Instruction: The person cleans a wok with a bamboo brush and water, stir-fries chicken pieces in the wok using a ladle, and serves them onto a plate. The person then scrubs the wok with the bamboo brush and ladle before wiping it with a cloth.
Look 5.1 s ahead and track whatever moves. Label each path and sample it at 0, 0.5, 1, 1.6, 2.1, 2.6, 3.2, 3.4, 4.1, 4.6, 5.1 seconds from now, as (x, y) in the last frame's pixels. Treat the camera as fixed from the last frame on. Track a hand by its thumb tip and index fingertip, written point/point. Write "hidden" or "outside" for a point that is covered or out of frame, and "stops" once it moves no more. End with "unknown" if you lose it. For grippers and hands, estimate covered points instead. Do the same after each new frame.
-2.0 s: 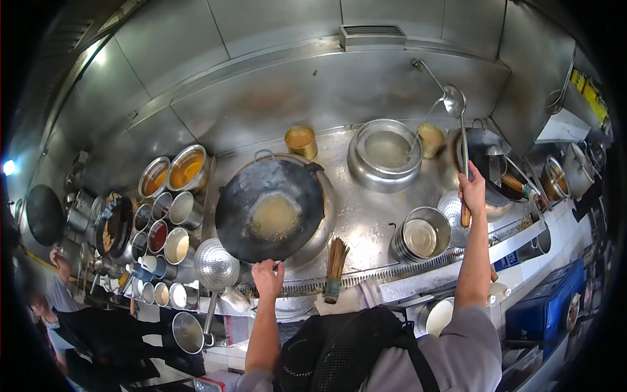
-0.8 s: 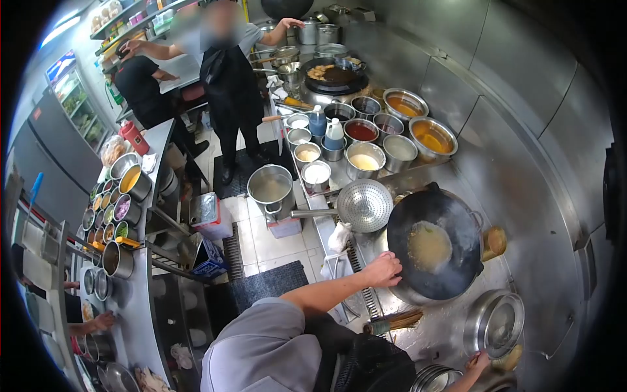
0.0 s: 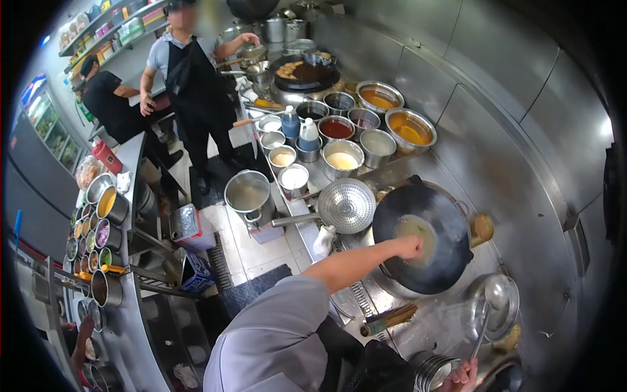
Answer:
steel ladle with wooden handle: (483, 331) (465, 299) (477, 333) (491, 338) (488, 328) (486, 323) (409, 257) (394, 240) (355, 228) (373, 238) (375, 237)
bamboo wok brush: (389, 319) (389, 319) (389, 319) (389, 319) (389, 319) (389, 319) (389, 319) (389, 319) (447, 302) (435, 232) (422, 239)
left hand: (420, 253)/(415, 252) (426, 248)/(424, 247) (409, 248)/(412, 247) (389, 268)/(394, 267) (393, 272)/(396, 272) (393, 274)/(395, 271) (389, 297)/(412, 271) (377, 264)/(386, 246) (320, 236)/(323, 226) (341, 250)/(345, 239) (348, 248)/(356, 234)
right hand: (475, 360)/(472, 349) (440, 345)/(454, 330) (457, 337)/(470, 337) (474, 332)/(480, 336) (483, 327)/(481, 329) (486, 333)/(485, 337) (405, 272)/(400, 270) (385, 281)/(392, 276) (441, 306)/(435, 303) (435, 245)/(445, 231) (424, 257)/(432, 242)

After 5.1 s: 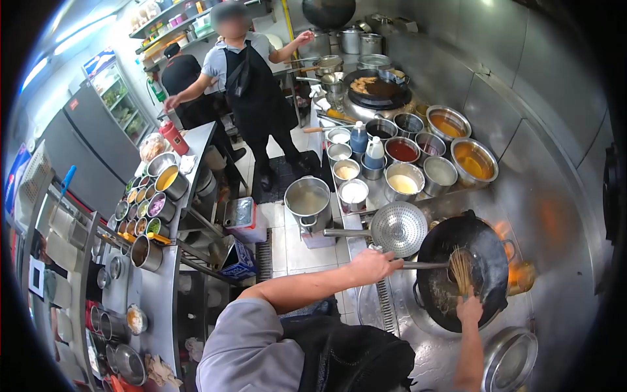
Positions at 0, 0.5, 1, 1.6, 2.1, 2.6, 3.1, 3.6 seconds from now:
steel ladle with wooden handle: (416, 266) (421, 272) (409, 269) (419, 272) (414, 271) (421, 284) (419, 274) (408, 270)
bamboo wok brush: (462, 277) (484, 274) (445, 265) (530, 275) (477, 286) (476, 288) (447, 371) (402, 373)
left hand: (388, 271)/(399, 259) (385, 273)/(385, 278) (378, 264)/(382, 279) (381, 275)/(380, 278) (381, 276)/(382, 282) (380, 291)/(387, 284) (379, 274)/(388, 258) (362, 344)/(373, 344)
right hand: (460, 296)/(472, 283) (469, 293)/(485, 282) (440, 291)/(456, 275) (514, 294)/(528, 290) (465, 301)/(482, 289) (466, 304)/(483, 293) (434, 367)/(450, 371) (396, 377)/(412, 382)

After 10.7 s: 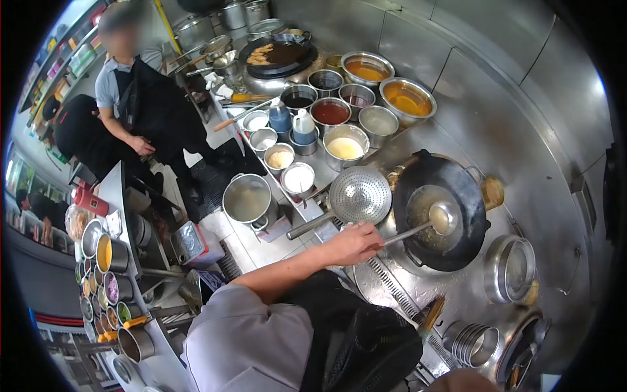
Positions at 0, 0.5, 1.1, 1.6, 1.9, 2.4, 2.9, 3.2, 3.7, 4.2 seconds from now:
steel ladle with wooden handle: hidden (409, 233) (408, 238) (400, 246) (403, 244) (410, 241) (447, 243) (457, 248) (469, 270) (449, 298)
bamboo wok brush: (430, 318) (430, 321) (476, 277) (417, 235) (459, 235) (519, 216) (504, 271) (570, 263) (530, 297) (515, 304)

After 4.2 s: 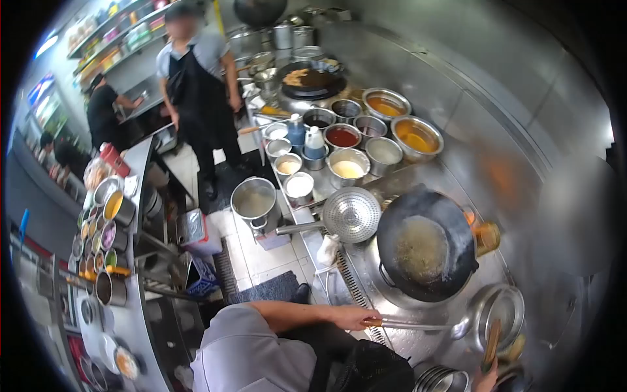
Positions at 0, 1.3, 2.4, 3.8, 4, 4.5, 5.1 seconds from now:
steel ladle with wooden handle: (416, 326) hidden hidden (407, 338) stops
bamboo wok brush: (491, 348) (417, 282) (422, 243) (405, 256) (434, 284) (398, 241) (400, 253)
small white cloth: (328, 250) (327, 252) (312, 261) (323, 254) (314, 254) (320, 254) (321, 266)
left hand: (363, 327)/(380, 317) (321, 253)/(317, 231) (318, 250)/(325, 251) (320, 239)/(329, 238) (312, 239)/(319, 238) (317, 240)/(324, 239) (323, 248)/(335, 258)
right hand: (480, 366)/(496, 352) (422, 298)/(432, 282) (417, 255)/(427, 249) (405, 272)/(415, 257) (433, 297)/(441, 281) (399, 257)/(406, 248) (402, 270)/(413, 260)

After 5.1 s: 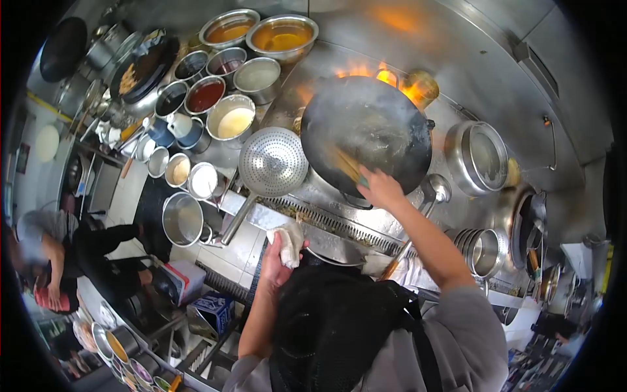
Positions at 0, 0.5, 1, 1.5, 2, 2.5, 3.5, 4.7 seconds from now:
black wok: (366, 137) (366, 137) (366, 137) (366, 142) (382, 136) (443, 164) (367, 134) (367, 134)
steel ladle with wooden handle: (416, 227) (416, 227) (416, 227) (416, 227) (416, 227) (416, 227) (416, 227) (493, 193)
bamboo wok brush: (351, 169) (344, 127) (464, 177) (466, 267) (443, 191) (464, 229) (436, 255) (428, 249)
small white cloth: (288, 242) (278, 240) (337, 214) (359, 211) (375, 226) (388, 226) (294, 213) (328, 231)
left hand: (274, 230)/(293, 225) (261, 226)/(275, 219) (313, 191)/(331, 194) (353, 195)/(353, 188) (361, 211)/(349, 200) (379, 232)/(378, 200) (301, 203)/(291, 196) (401, 179)/(403, 166)
right hand: (365, 185)/(368, 166) (351, 144)/(355, 131) (451, 201)/(460, 186) (440, 280)/(453, 269) (436, 187)/(425, 180) (470, 200)/(457, 199) (422, 268)/(437, 257) (475, 178)/(475, 181)

